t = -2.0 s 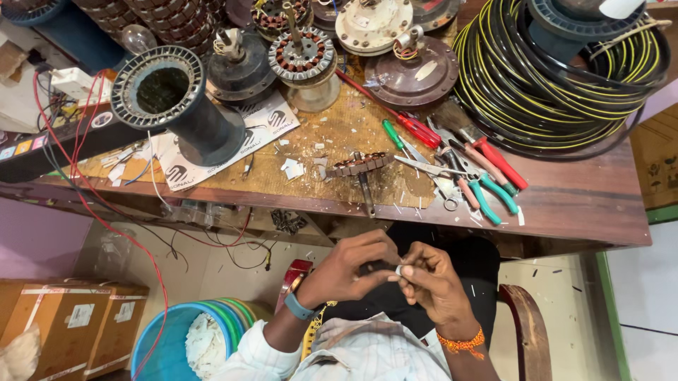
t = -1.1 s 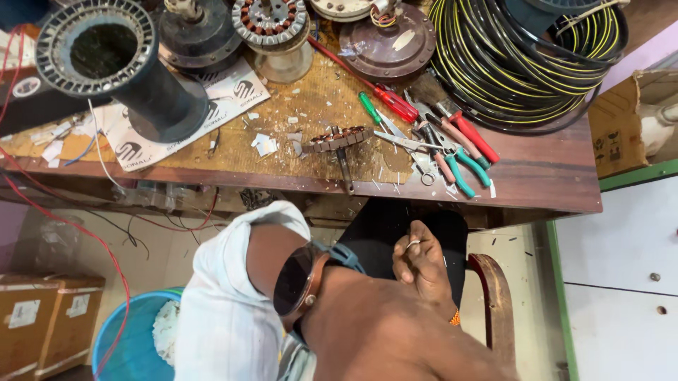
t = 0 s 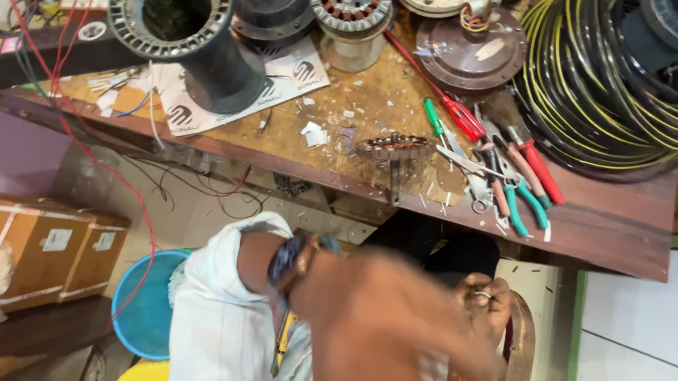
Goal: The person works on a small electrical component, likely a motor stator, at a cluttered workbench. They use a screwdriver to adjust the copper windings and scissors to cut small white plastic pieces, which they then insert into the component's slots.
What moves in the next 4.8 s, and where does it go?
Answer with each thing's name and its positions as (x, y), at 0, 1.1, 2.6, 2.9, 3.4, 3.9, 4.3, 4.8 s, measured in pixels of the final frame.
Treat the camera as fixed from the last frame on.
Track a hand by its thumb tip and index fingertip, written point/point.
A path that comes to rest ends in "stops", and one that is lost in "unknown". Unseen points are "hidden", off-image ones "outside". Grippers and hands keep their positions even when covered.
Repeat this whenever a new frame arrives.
copper-wound motor stator with shaft: (395, 149) (407, 165) (417, 167) (416, 166) (416, 164) (412, 167) (414, 167) (408, 171)
small folded white plastic piece: (482, 294) hidden (428, 168) (428, 169) (426, 167) (423, 167) (422, 170) hidden
left hand: (450, 335)/(479, 323) (407, 173)/(417, 146) (424, 176)/(419, 141) (424, 179)/(423, 141) (423, 177)/(421, 138) (420, 178)/(420, 144) (420, 181)/(426, 145) (410, 182)/(420, 147)
right hand: (480, 294)/(486, 293) (440, 167)/(442, 165) (437, 173)/(438, 167) (435, 174)/(438, 168) (434, 172)/(433, 166) (432, 175)/(429, 169) (425, 175)/(426, 173) (429, 187)/(418, 177)

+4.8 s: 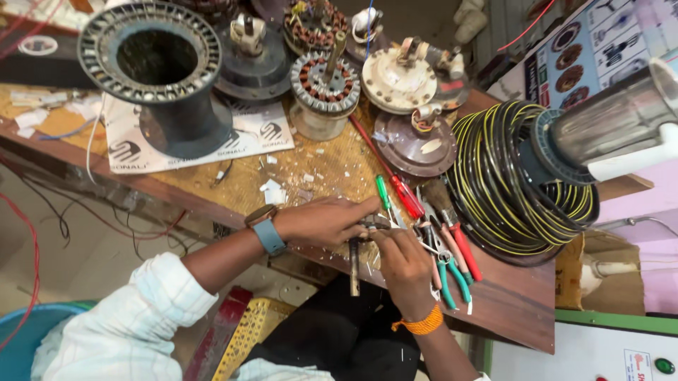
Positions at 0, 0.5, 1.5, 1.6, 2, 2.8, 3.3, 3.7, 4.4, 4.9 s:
copper-wound motor stator with shaft: (363, 225) (363, 223) (346, 233) (342, 238) (339, 241) (339, 243) (342, 247) (341, 256) (351, 248) (362, 225)
left hand: (364, 236)/(377, 205) (360, 234)/(376, 198) (344, 249)/(343, 211) (345, 252)/(338, 219) (347, 253)/(333, 228) (349, 257)/(334, 234) (345, 259)/(337, 238) (340, 263)/(340, 245) (349, 255)/(346, 237) (358, 232)/(368, 204)
right hand: (383, 245)/(376, 233) (382, 236)/(374, 226) (358, 248)/(363, 221) (354, 251)/(359, 223) (344, 249)/(354, 221) (348, 250)/(353, 232) (349, 256)/(357, 236) (351, 258)/(367, 240) (365, 247)/(370, 236) (376, 247)/(376, 233)

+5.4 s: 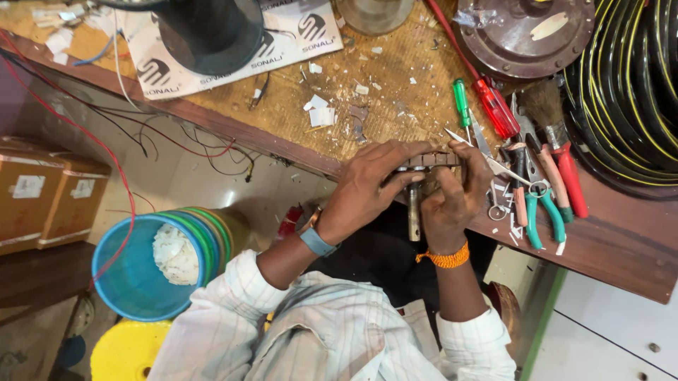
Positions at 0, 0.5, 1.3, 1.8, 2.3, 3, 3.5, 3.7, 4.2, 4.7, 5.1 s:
copper-wound motor stator with shaft: (422, 162) (419, 189) (418, 200) (417, 192) (414, 185) (412, 171) (422, 174) (425, 174) (419, 182) (423, 181) (421, 191)
green-handled screwdriver: (465, 116) (465, 116) (465, 116) (465, 116) (465, 116) (456, 106) (570, 205) (508, 215) (480, 201) (477, 210) (524, 250)
left hand: (418, 179)/(427, 145) (405, 200)/(423, 170) (411, 208)/(411, 182) (414, 206)/(410, 180) (421, 194)/(405, 165) (401, 182)/(406, 154) (421, 187)/(425, 159) (420, 184)/(425, 156) (422, 195)/(425, 166) (421, 188)/(422, 167) (406, 204)/(417, 181)
right hand: (448, 180)/(439, 170) (435, 199)/(472, 167) (430, 203)/(436, 191) (431, 198)/(441, 187) (444, 201)/(463, 184) (454, 115)/(462, 77) (602, 211)/(669, 182) (504, 221)/(599, 205) (465, 203)/(530, 188) (451, 209)/(471, 197) (508, 245)/(541, 238)

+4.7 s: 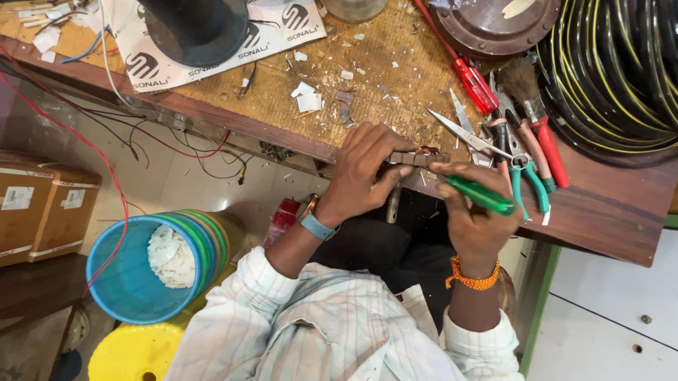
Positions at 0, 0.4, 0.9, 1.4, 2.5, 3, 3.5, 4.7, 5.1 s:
copper-wound motor stator with shaft: (409, 160) (408, 171) (408, 167) (411, 165) (408, 173) (404, 163) (407, 151) (403, 130) (401, 140)
green-handled screwdriver: (464, 187) (511, 217) (471, 214) (462, 223) (504, 193) (486, 186) (471, 162) (470, 153) (472, 135)
left hand: (407, 167)/(407, 147) (395, 185)/(403, 161) (390, 191)/(407, 170) (397, 193)/(417, 162) (400, 184)/(413, 160) (400, 172)/(401, 150) (411, 159)/(421, 118) (397, 140)/(403, 100) (387, 150)/(399, 116)
right hand: (437, 184)/(455, 171) (493, 214)/(524, 205) (452, 211)/(479, 206) (445, 209)/(463, 207) (499, 185)/(505, 172) (471, 181)/(489, 174) (457, 160)/(473, 150) (435, 141)/(451, 116) (439, 119)/(435, 123)

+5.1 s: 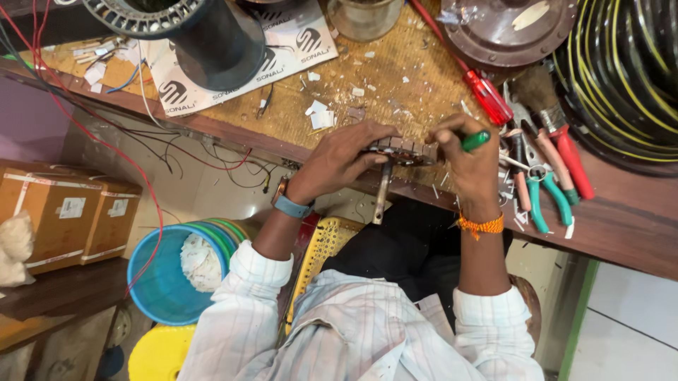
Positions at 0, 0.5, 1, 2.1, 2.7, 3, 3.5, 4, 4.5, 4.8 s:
copper-wound motor stator with shaft: (396, 151) (396, 171) (393, 160) (390, 167) (387, 163) (391, 163) (393, 160) (391, 155) (401, 148) (393, 146)
green-handled screwdriver: (466, 145) (393, 120) (540, 175) (443, 187) (450, 185) (489, 177) (464, 172) (500, 162) (440, 81) (440, 81)
left hand: (383, 161)/(393, 128) (371, 178)/(402, 149) (387, 178)/(392, 152) (388, 184)/(391, 162) (386, 180)/(388, 156) (387, 179)/(391, 155) (387, 175)/(387, 153) (388, 169)/(390, 143) (388, 163)/(404, 138) (378, 162)/(394, 133)
right hand: (433, 130)/(432, 134) (380, 132)/(382, 131) (529, 159)/(531, 150) (424, 187)/(446, 172) (437, 189)/(475, 173) (480, 177)/(562, 163) (451, 171)/(495, 165) (468, 154)/(530, 130) (445, 145)/(449, 117) (414, 163)/(415, 132)

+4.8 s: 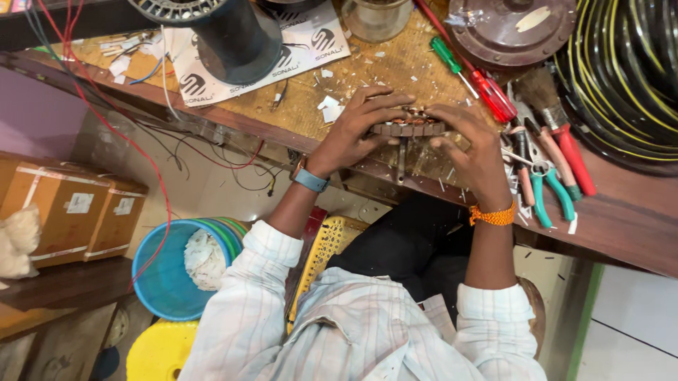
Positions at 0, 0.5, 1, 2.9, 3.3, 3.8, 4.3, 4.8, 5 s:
steel scissors: (506, 156) (506, 156) (506, 156) hidden (470, 229) (448, 237) (477, 233) (444, 234) (448, 235)
small square white plastic piece: (333, 113) (333, 113) (333, 113) (329, 125) (439, 204) (445, 215) (437, 205) (441, 212) (443, 213)
left hand: (393, 143)/(410, 112) (399, 134)/(409, 111) (405, 133)/(415, 104) (325, 129)/(323, 117) (437, 195)/(435, 194) (444, 207)/(443, 202) (438, 196)/(436, 197) (440, 203)/(438, 200) (440, 205)/(438, 202)
right hand: (429, 142)/(431, 111) (428, 139)/(421, 103) (428, 137)/(425, 100) (577, 237)/(595, 225) (440, 278)/(434, 249) (431, 296)/(416, 254) (453, 281)/(435, 253) (425, 293)/(408, 251) (436, 294)/(418, 251)

